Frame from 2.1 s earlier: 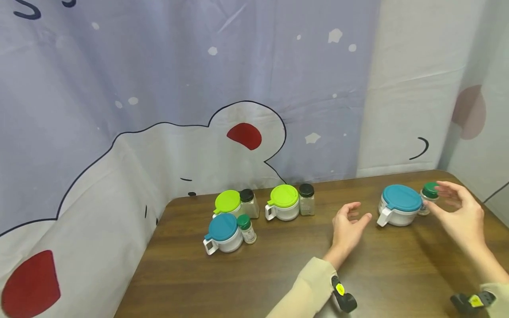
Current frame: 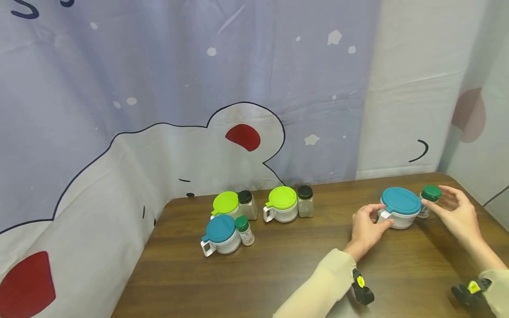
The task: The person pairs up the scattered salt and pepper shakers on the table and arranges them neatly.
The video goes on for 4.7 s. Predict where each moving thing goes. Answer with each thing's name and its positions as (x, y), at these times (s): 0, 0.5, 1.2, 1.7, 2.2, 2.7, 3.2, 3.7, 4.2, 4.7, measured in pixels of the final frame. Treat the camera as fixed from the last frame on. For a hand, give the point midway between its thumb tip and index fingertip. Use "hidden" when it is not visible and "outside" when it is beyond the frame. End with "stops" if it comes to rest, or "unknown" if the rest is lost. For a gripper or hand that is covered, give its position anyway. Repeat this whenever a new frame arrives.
white seasoning pot with blue lid: (400, 208) (400, 208) (396, 210) (388, 214) (384, 215) (385, 216) (385, 216) (384, 217) (382, 218) (380, 219)
left hand: (385, 213) (382, 213) (373, 211) (362, 211) (361, 212) (364, 215) (364, 217) (364, 218) (362, 219) (361, 221)
right hand: (424, 192) (422, 194) (416, 196) (413, 200) stops

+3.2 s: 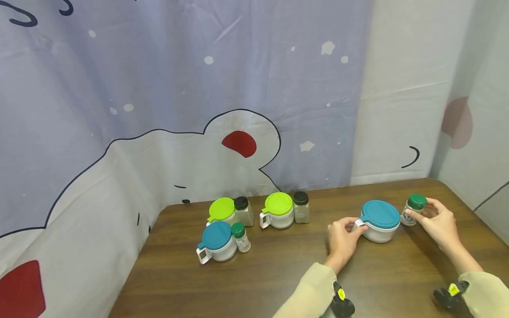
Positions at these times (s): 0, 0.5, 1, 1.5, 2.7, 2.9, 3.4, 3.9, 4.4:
white seasoning pot with blue lid: (379, 221) (379, 221) (377, 222) (375, 224) (363, 226) (358, 227) (348, 229) (337, 230) (328, 232)
small shaker with green cap: (413, 209) (413, 210) (413, 209) (412, 209) (402, 213) (398, 213) (387, 215) (376, 216) (363, 217)
left hand: (359, 221) (359, 223) (357, 224) (356, 225) (342, 228) (338, 229) (328, 231) (319, 232) (309, 235)
right hand: (405, 206) (405, 205) (406, 205) (405, 205) (395, 208) (391, 209) (380, 210) (369, 213) (356, 215)

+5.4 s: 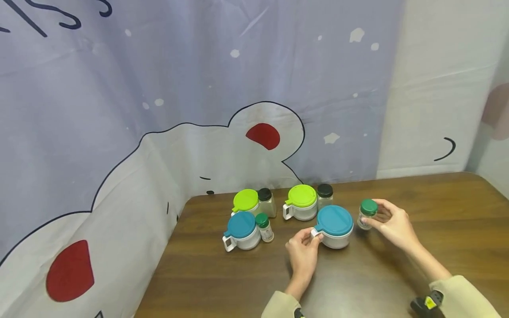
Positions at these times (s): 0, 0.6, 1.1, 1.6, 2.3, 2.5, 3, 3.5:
white seasoning pot with blue lid: (334, 226) (325, 227) (316, 228) (309, 229) (304, 230) stops
small shaker with green cap: (367, 214) (356, 216) (347, 217) (339, 217) (332, 219) (331, 219) (328, 222) (328, 222)
left hand: (316, 230) (308, 231) (299, 233) (292, 234) (287, 235) stops
right hand: (359, 211) (349, 213) (340, 213) (332, 213) (326, 214) (325, 215) (322, 217) (321, 218)

